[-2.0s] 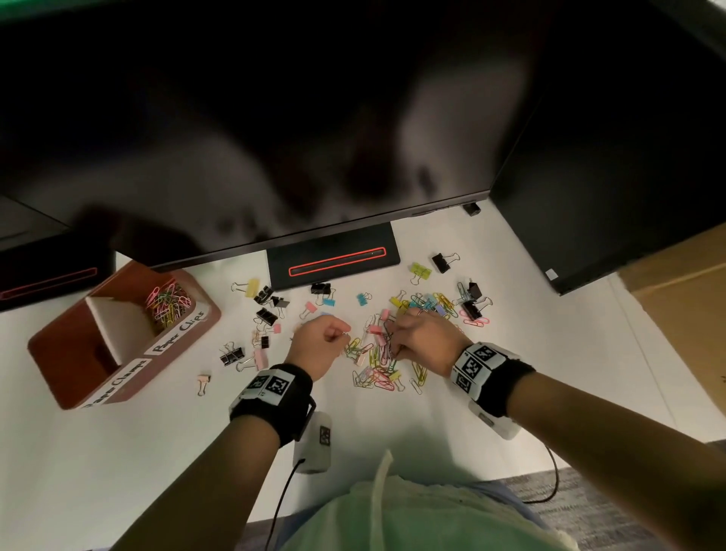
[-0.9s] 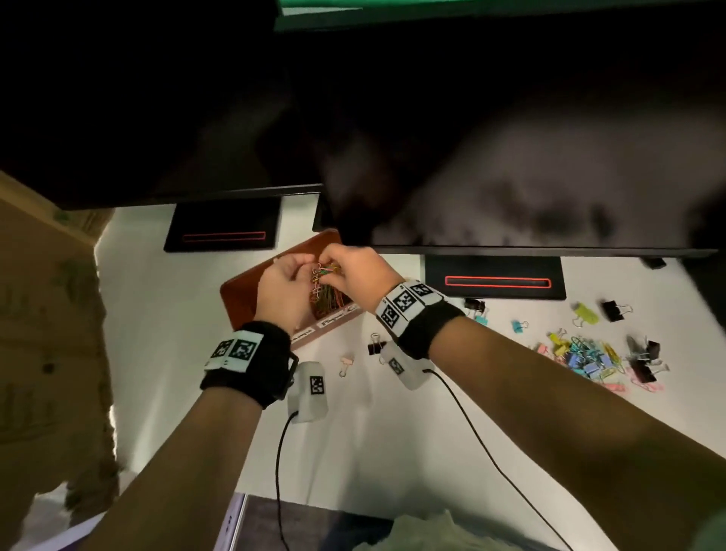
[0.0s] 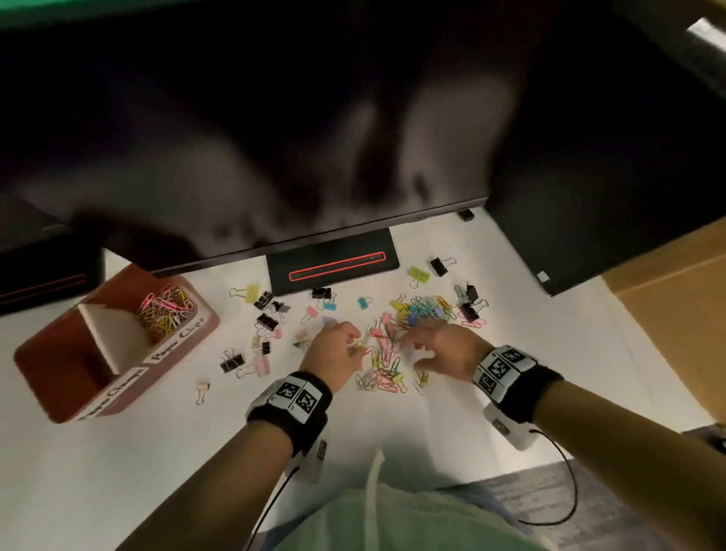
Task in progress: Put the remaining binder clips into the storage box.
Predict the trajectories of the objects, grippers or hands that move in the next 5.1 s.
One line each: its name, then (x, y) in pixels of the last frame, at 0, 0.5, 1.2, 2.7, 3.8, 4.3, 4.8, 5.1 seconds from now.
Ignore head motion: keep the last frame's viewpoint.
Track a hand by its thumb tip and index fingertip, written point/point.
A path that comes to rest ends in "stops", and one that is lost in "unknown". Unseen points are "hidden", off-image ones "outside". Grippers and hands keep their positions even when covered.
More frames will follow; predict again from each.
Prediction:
bunch of mixed paper clips: (386, 381) (386, 381) (386, 381) (386, 381) (386, 381) (386, 381) (386, 381) (392, 365)
few pastel paper clips: hidden (364, 337) (367, 329) (316, 314) hidden hidden hidden hidden
few pink paper clips: (388, 334) (390, 330) (404, 336) (373, 329) hidden hidden hidden hidden
left hand: (363, 346)/(359, 333) (361, 342)/(361, 338) (369, 329)/(368, 313) (322, 318)/(322, 316) (304, 362)/(309, 352) (385, 394)/(372, 365) (370, 370)/(371, 369) (356, 368)/(357, 364)
right hand: (417, 368)/(398, 348) (408, 347)/(392, 334) (415, 346)/(411, 341) (379, 328)/(379, 329) (365, 342)/(356, 325) (444, 385)/(425, 352) (411, 362)/(406, 360) (394, 386)/(386, 346)

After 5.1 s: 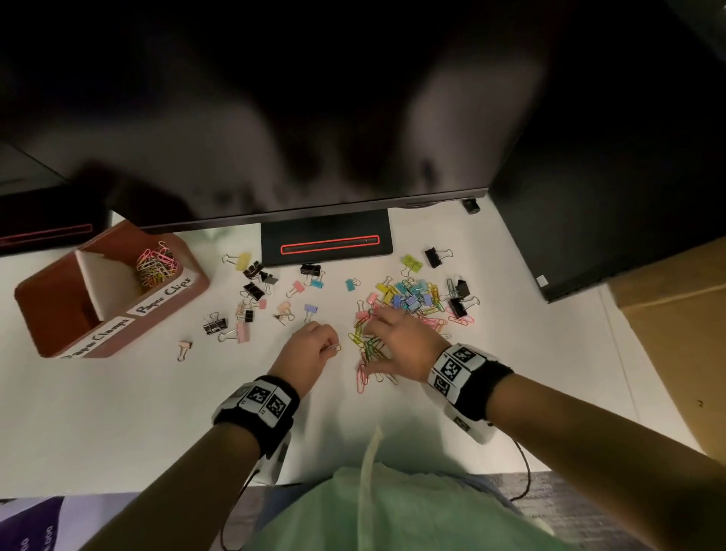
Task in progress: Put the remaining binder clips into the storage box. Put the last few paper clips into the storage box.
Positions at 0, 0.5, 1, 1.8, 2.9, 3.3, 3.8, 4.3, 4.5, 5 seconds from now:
bunch of mixed paper clips: (370, 350) (357, 327) (308, 304) hidden hidden hidden hidden hidden hidden hidden
left hand: (333, 348)/(335, 344) (327, 347)/(331, 346) (236, 302)/(237, 301) (177, 292)/(177, 272) (374, 307)/(380, 287) (358, 290)/(362, 276) (361, 329)/(357, 306) (334, 299)/(335, 285) (337, 320)/(335, 303) (342, 326)/(344, 310)
right hand: (365, 370)/(365, 330) (369, 335)/(358, 331) (307, 302)/(302, 303) (208, 286)/(197, 265) (434, 296)/(430, 294) (404, 296)/(404, 286) (400, 294)/(401, 295) (400, 282)/(388, 277) (387, 295)/(387, 280) (387, 299)/(380, 295)

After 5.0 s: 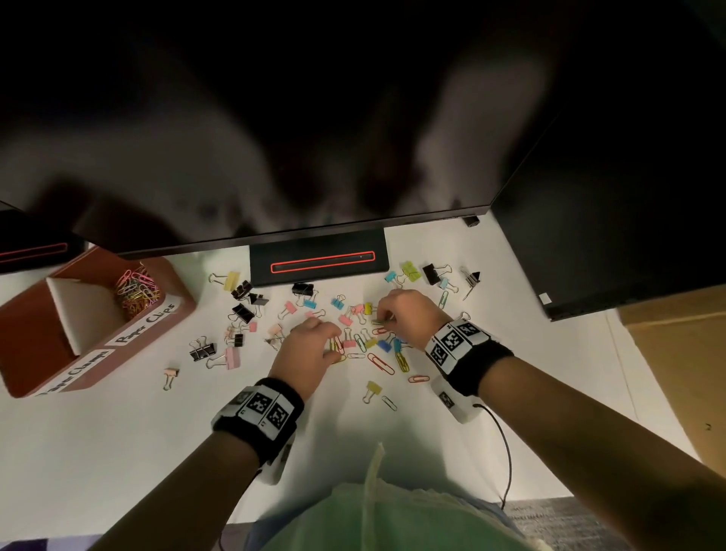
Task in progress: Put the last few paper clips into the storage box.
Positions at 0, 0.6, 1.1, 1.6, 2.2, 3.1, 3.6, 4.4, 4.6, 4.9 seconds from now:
small bunch of colored paper clips: (337, 344) (344, 347) (344, 342) (329, 357) (350, 358) (363, 345) (364, 327) (353, 330) (347, 332) (166, 307)
bunch of yellow and red paper clips: hidden (378, 326) (375, 327) (379, 337) (373, 365) (388, 359) (390, 354) (389, 348) (381, 339) (241, 312)
left hand: (337, 350)/(339, 332) (345, 353)/(347, 346) (343, 342)/(344, 344) (325, 369)/(326, 359) (346, 369)/(353, 357) (359, 351)/(362, 352) (356, 332)/(360, 331) (348, 329)/(351, 323) (343, 329)/(345, 329) (170, 310)/(168, 314)
right hand: (384, 320)/(376, 316) (383, 324)/(374, 318) (381, 322)/(376, 316) (382, 337)/(377, 334) (387, 363)/(380, 355) (400, 355)/(391, 346) (401, 350)/(395, 342) (397, 349)/(394, 345) (383, 343)/(383, 337) (246, 316)/(248, 309)

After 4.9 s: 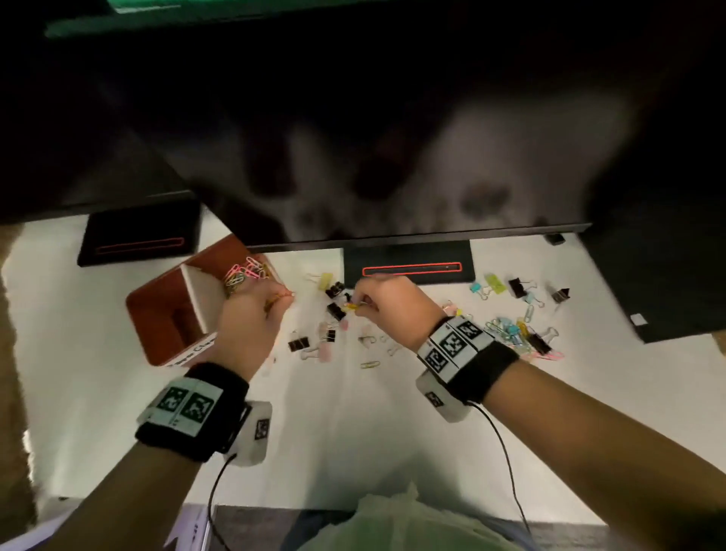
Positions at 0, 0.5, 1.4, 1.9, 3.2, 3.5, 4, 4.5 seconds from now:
pink paper clips: hidden hidden hidden hidden (491, 362) (461, 351) (371, 335) (217, 284)
pale and pink paper clips: hidden hidden hidden (521, 362) (526, 372) (501, 390) (447, 365) (234, 275)
left hand: (292, 298)/(290, 302) (243, 309)/(244, 282) (367, 364)/(367, 366) (452, 374)/(454, 375) (486, 358)/(486, 356) (455, 353)/(458, 348) (367, 343)/(369, 339) (210, 291)/(213, 279)
right hand: (359, 309)/(357, 303) (262, 290)/(257, 276) (473, 408)/(467, 405) (524, 379)/(513, 356) (534, 377)/(529, 371) (507, 390)/(502, 387) (449, 366)/(439, 362) (236, 288)/(235, 269)

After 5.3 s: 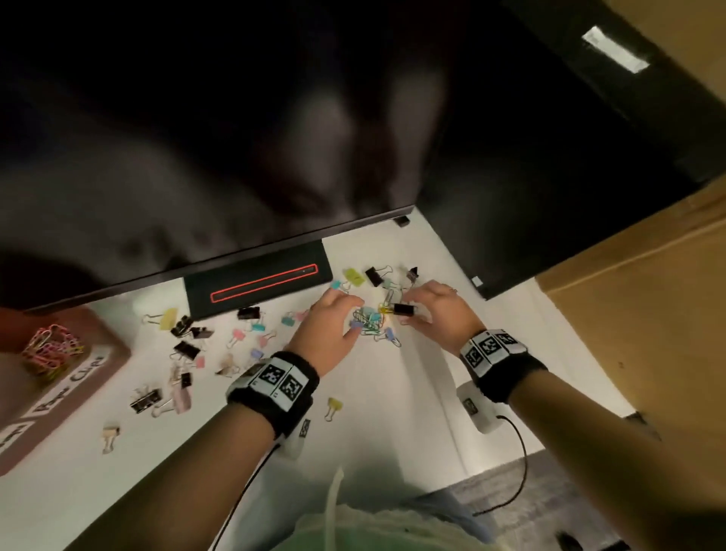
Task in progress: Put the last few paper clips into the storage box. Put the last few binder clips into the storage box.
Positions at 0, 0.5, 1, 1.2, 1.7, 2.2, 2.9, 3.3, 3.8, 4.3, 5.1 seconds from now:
black binder clip: (403, 309) (404, 305) hidden hidden hidden hidden hidden (432, 292) stops
bunch of green paper clips: hidden hidden hidden hidden (363, 323) (365, 323) (358, 305) (367, 302) (373, 319) (389, 342) (347, 334)
bunch of yellow and pink paper clips: hidden (410, 321) (407, 319) (399, 311) (393, 306) (379, 315) (390, 318) (392, 323) (396, 324) (404, 325) (395, 334)
left hand: (356, 324)/(363, 302) (370, 322)/(375, 299) (367, 331)/(367, 304) (365, 328)/(370, 309) (362, 333)/(365, 306) (358, 322)/(357, 318) (346, 309)/(352, 297) (358, 302)/(358, 297) (368, 325)/(374, 318) (378, 346)/(383, 336) (341, 343)/(345, 328)
right hand: (403, 321)/(402, 303) (414, 313)/(406, 302) (410, 326)/(397, 307) (405, 319)/(399, 311) (406, 316)/(395, 306) (385, 315)/(380, 312) (398, 314)/(391, 308) (396, 334)/(383, 315) (400, 324)/(395, 321) (406, 323)/(401, 320) (400, 332)/(397, 333)

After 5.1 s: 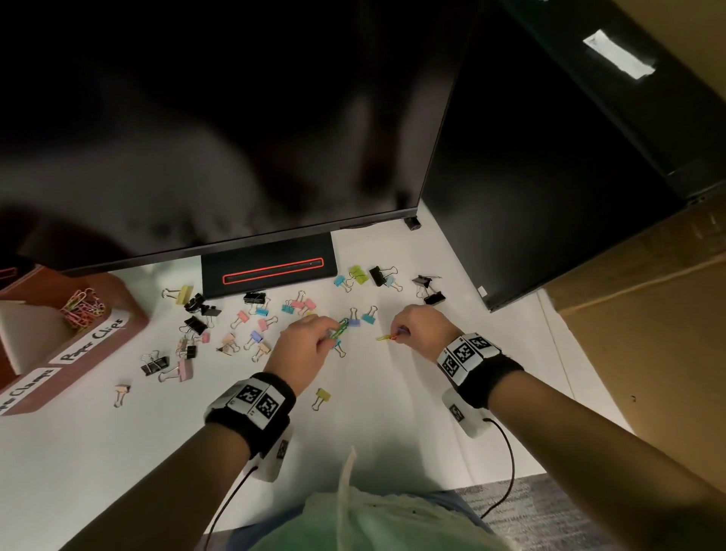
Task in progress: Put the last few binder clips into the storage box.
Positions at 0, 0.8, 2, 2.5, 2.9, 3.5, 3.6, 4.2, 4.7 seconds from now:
large black binder clip: (155, 365) (155, 365) (155, 365) (155, 365) (146, 376) (135, 378) (135, 381) (135, 385) (126, 386)
large pink binder clip: (185, 369) (185, 369) (185, 369) (185, 369) (188, 372) (190, 345) (189, 345) (186, 368) (186, 368)
small black binder clip: (191, 351) (191, 351) (191, 351) (191, 351) (195, 358) (202, 368) (199, 366) (176, 395) (176, 395)
medium black binder clip: (195, 325) (195, 325) (195, 325) (195, 325) (195, 325) (195, 325) (195, 325) (195, 321) (209, 332)
bunch of green paper clips: (340, 328) (350, 327) (14, 324) hidden hidden hidden hidden hidden hidden
bunch of yellow and pink paper clips: (390, 335) (389, 335) (27, 308) hidden hidden hidden hidden hidden hidden
left hand: (334, 337)/(339, 323) (344, 327)/(335, 330) (24, 333)/(26, 329) (127, 400)/(137, 344) (122, 401)/(146, 362) (118, 398)/(136, 367) (117, 398)/(138, 370) (117, 401)/(138, 380) (110, 399)/(126, 382)
right hand: (396, 334)/(393, 335) (394, 335)/(396, 335) (34, 314)/(32, 296) (161, 362)/(163, 335) (179, 386)/(178, 361) (201, 360)/(202, 340) (190, 370)/(192, 332) (176, 342)/(169, 305) (193, 337)/(180, 337)

